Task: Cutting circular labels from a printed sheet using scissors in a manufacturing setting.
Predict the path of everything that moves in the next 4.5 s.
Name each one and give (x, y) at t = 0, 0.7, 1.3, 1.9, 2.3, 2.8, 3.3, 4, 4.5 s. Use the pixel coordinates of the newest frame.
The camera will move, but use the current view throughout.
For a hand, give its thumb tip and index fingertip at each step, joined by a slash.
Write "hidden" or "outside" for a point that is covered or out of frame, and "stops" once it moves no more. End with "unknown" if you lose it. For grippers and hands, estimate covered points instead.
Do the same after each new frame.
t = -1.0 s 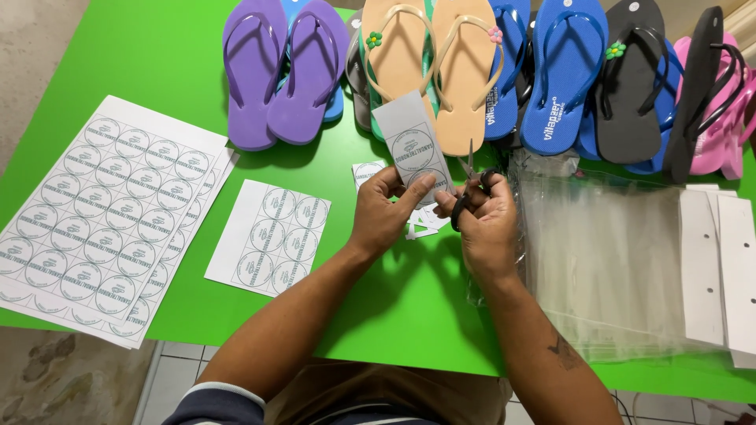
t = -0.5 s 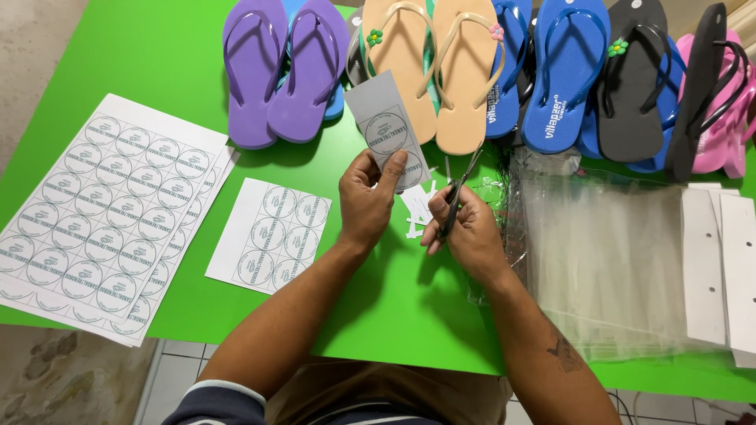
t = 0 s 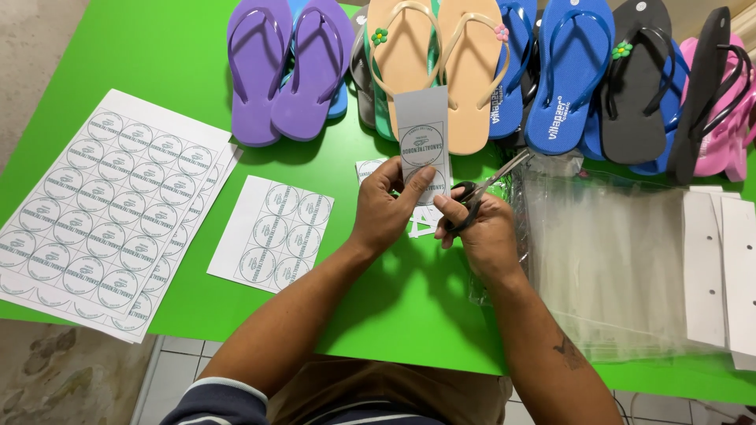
white paper strip with circular labels: (423, 144) (396, 126) (407, 136) (408, 136) (407, 136) (405, 135) (401, 133) (401, 138) (411, 135)
black-handled scissors: (475, 195) (436, 217) (437, 218) (436, 216) stops
left hand: (433, 164)/(429, 173) (409, 150)/(404, 163) (416, 157)/(411, 168) (416, 158)/(410, 167) (417, 158)/(411, 168) (414, 157)/(409, 166) (414, 155)/(409, 165) (419, 154)/(413, 165) (425, 160)/(419, 167)
right hand: (438, 197)/(442, 202) (424, 220)/(422, 261) (423, 218)/(428, 260) (422, 218)/(427, 262) (421, 217)/(426, 262) (420, 216)/(429, 260) (417, 217)/(432, 261) (413, 219)/(432, 262) (420, 214)/(432, 257)

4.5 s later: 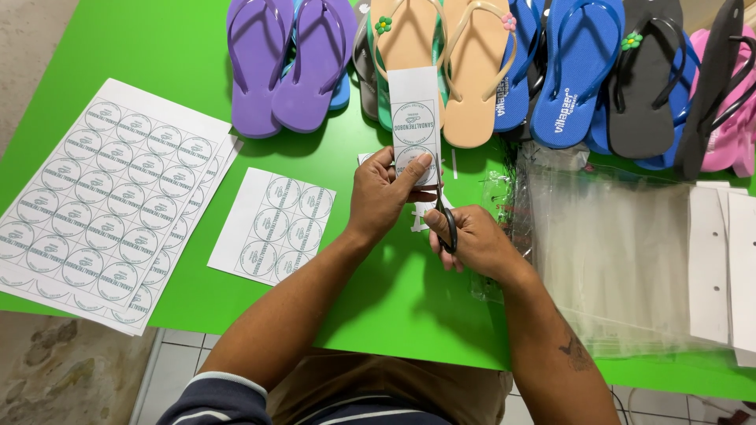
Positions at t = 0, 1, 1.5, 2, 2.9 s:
white paper strip with circular labels: (416, 126) (403, 140) (412, 138) (410, 138) (420, 144)

